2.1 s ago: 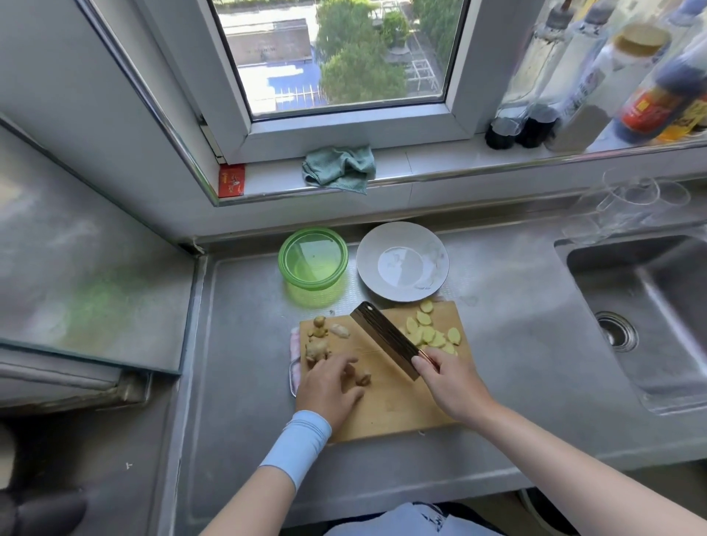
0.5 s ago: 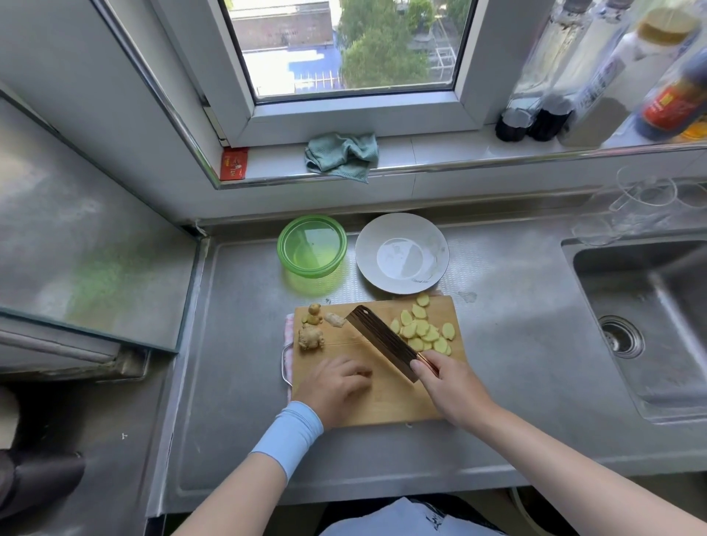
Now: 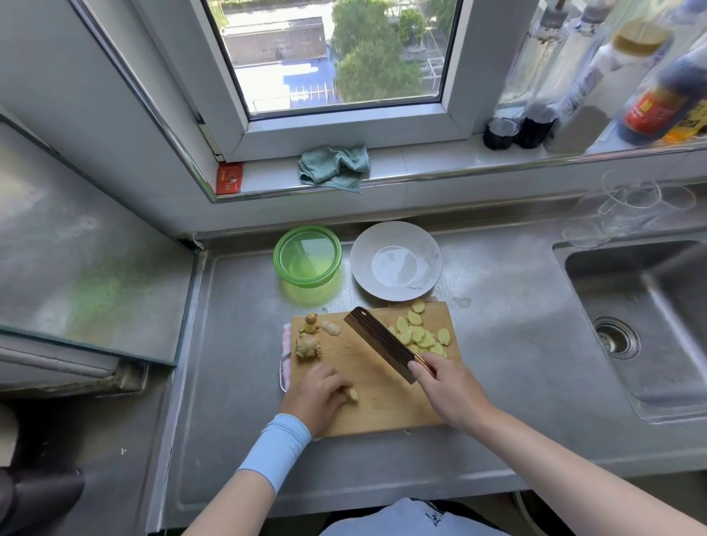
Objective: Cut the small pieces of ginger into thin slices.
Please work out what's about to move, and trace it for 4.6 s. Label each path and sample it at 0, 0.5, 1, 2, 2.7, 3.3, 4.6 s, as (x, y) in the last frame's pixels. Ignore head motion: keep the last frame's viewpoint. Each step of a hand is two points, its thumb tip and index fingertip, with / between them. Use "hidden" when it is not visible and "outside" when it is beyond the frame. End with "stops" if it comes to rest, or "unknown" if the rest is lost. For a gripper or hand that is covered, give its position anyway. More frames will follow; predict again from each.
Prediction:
cleaver knife: (383, 344) (371, 350) (365, 368) (352, 382) (349, 389) (349, 390) (357, 393)
left hand: (344, 402)/(348, 390) (353, 412)/(349, 404) (352, 404)/(349, 394) (344, 392)/(348, 387) (342, 390)/(343, 385) (341, 394)/(343, 386) (339, 386)/(342, 388)
right hand: (412, 361)/(419, 381) (401, 366)/(406, 385) (392, 383)/(393, 389) (391, 404)/(376, 387) (398, 413)/(384, 395) (403, 416)/(383, 397) (407, 419)/(390, 400)

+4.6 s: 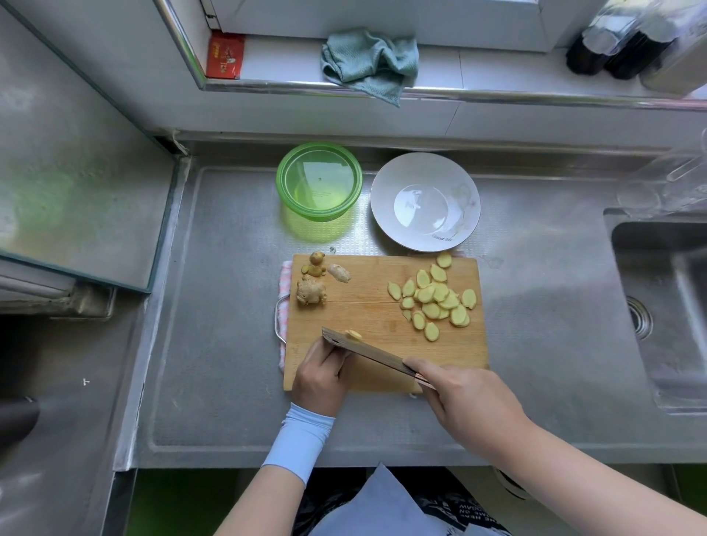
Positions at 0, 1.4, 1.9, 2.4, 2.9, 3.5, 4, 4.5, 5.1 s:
cleaver knife: (368, 353) (373, 352) (374, 352) (374, 351) (362, 345) (378, 357) (374, 354) (362, 344) (380, 325)
left hand: (346, 341)/(347, 342) (345, 342)/(346, 346) (346, 338)/(347, 345) (347, 338)/(347, 344) (350, 346)/(350, 343) (347, 342)/(349, 347) (347, 343)/(348, 345) (349, 341)/(350, 343) (302, 269)/(300, 268)
right hand: (423, 388)/(406, 365) (424, 395)/(411, 369) (422, 392)/(408, 370) (420, 386)/(405, 366) (410, 379)/(395, 359) (426, 403)/(415, 379) (419, 396)/(409, 375) (412, 376)/(396, 360) (426, 350)/(414, 329)

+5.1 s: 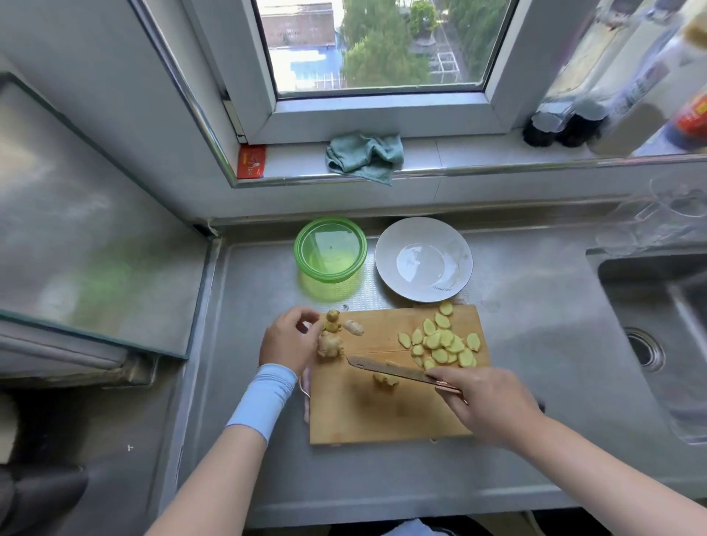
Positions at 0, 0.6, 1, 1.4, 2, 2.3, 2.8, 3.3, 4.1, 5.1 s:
cleaver knife: (393, 371) (394, 380) (413, 382) (438, 331) (436, 328) (402, 327) (383, 332) (377, 366) (387, 368) (369, 387)
large knobby ginger chunk: (329, 345) (329, 345) (329, 345) (329, 345) (329, 345) (330, 347) (343, 372) (366, 393) (339, 390) (348, 388)
left hand: (320, 325)/(319, 324) (380, 354)/(377, 348) (376, 353)/(384, 355) (376, 388)/(373, 356) (403, 369)/(405, 348) (330, 344)/(317, 320) (350, 390)/(340, 370) (368, 406)/(366, 387) (350, 396)/(333, 379) (350, 386)/(353, 378)
right hand: (437, 391)/(424, 373) (446, 396)/(430, 375) (471, 391)/(451, 375) (471, 361)/(482, 379) (467, 358)/(477, 376) (432, 355)/(446, 372) (411, 363)/(418, 380) (414, 389)/(416, 400) (424, 397)/(430, 409) (410, 415)/(402, 404)

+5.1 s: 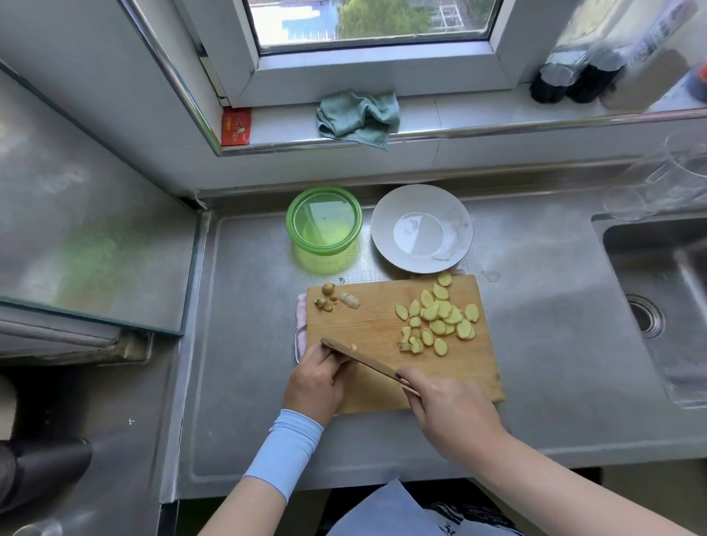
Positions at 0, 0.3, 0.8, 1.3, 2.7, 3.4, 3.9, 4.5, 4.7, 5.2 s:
cleaver knife: (366, 361) (366, 359) (356, 348) (378, 343) (377, 295) (376, 319) (369, 345) (363, 359) stops
tiny ginger nub: (353, 347) (353, 347) hidden hidden (324, 289) hidden hidden hidden hidden hidden
left hand: (347, 360)/(350, 353) (343, 367)/(347, 360) (346, 365)/(345, 369) (288, 311)/(297, 304) (328, 290)/(328, 285) (347, 379)/(343, 352) (350, 368)/(350, 363) stops
right hand: (407, 388)/(399, 377) (407, 386)/(399, 378) (396, 374)/(389, 367) (425, 371)/(410, 343) (404, 322)/(404, 335) (409, 346)/(406, 353) (405, 368)/(394, 355) (406, 379)/(393, 364) (410, 381)/(396, 368) (409, 377)/(394, 359)

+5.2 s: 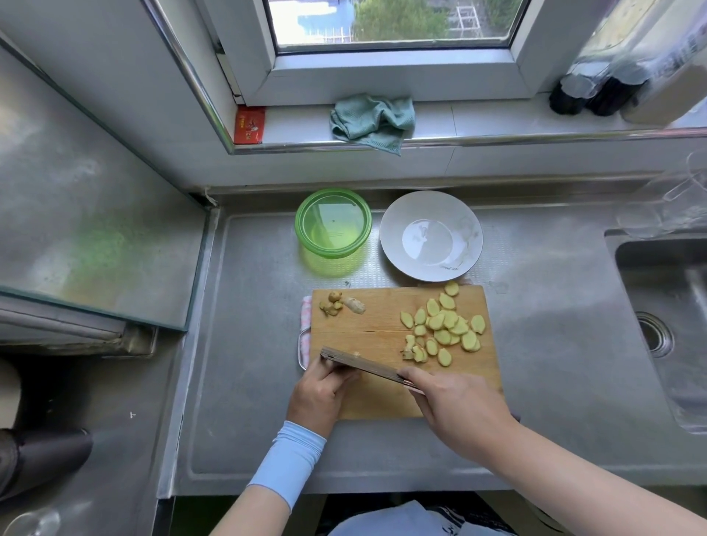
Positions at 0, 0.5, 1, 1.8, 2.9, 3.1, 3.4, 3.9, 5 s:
cleaver knife: (366, 366) (361, 361) (351, 347) (393, 297) (384, 298) (384, 299) (387, 299) (397, 319) (404, 339)
large knobby ginger chunk: hidden hidden (353, 364) (352, 368) (352, 368) (352, 368) (352, 368) (353, 349) (340, 345)
small round ginger piece: (335, 296) (335, 296) (335, 296) (335, 296) (339, 291) (336, 293) (337, 296) (373, 344) (376, 375)
left hand: (350, 370)/(356, 365) (348, 370)/(355, 367) (351, 370)/(351, 370) (331, 309)/(333, 310) (335, 296)/(345, 280) (333, 303)/(341, 291) (341, 303)/(336, 296) (375, 360)/(371, 335) (391, 397)/(379, 387)
right hand: (412, 387)/(397, 368) (408, 375)/(406, 373) (393, 363)/(386, 359) (423, 329)/(416, 326) (413, 329)/(408, 330) (413, 329)/(409, 331) (417, 331)/(417, 339) (428, 352)/(426, 359) (433, 371)/(437, 383)

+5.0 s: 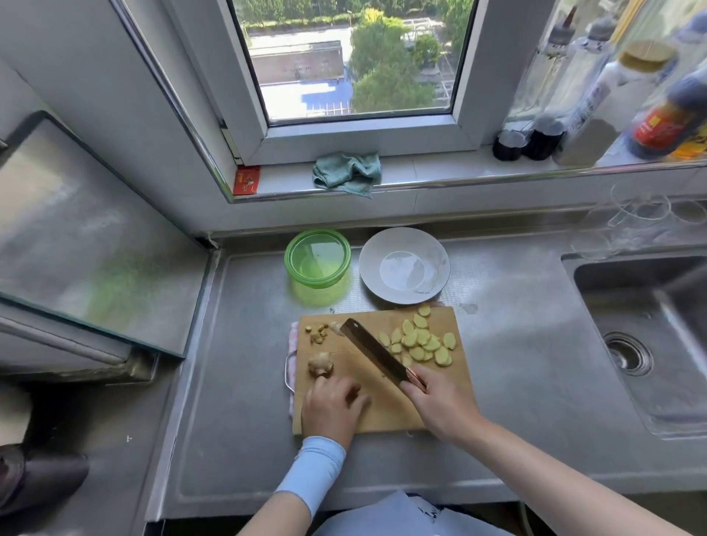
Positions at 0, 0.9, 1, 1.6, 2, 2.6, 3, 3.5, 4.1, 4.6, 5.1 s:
cleaver knife: (376, 351) (368, 390) (367, 390) (372, 382) (369, 390) (367, 396) (366, 404) (368, 402) (357, 393) (370, 401) (375, 403)
left hand: (371, 414)/(359, 403) (354, 405)/(357, 399) (352, 405)/(358, 398) (355, 397)/(358, 395) (353, 399)/(356, 397) (350, 404)/(355, 401) (346, 401)/(350, 405) (350, 397)/(353, 403) stops
right hand: (402, 380)/(407, 391) (408, 413)/(398, 397) (407, 414)/(395, 395) (410, 404)/(404, 404) (409, 409)/(396, 397) (410, 419)/(395, 402) (415, 431)/(401, 413) (416, 425)/(400, 410) (401, 408)/(389, 399) (418, 423)/(403, 412) (422, 419)/(407, 411)

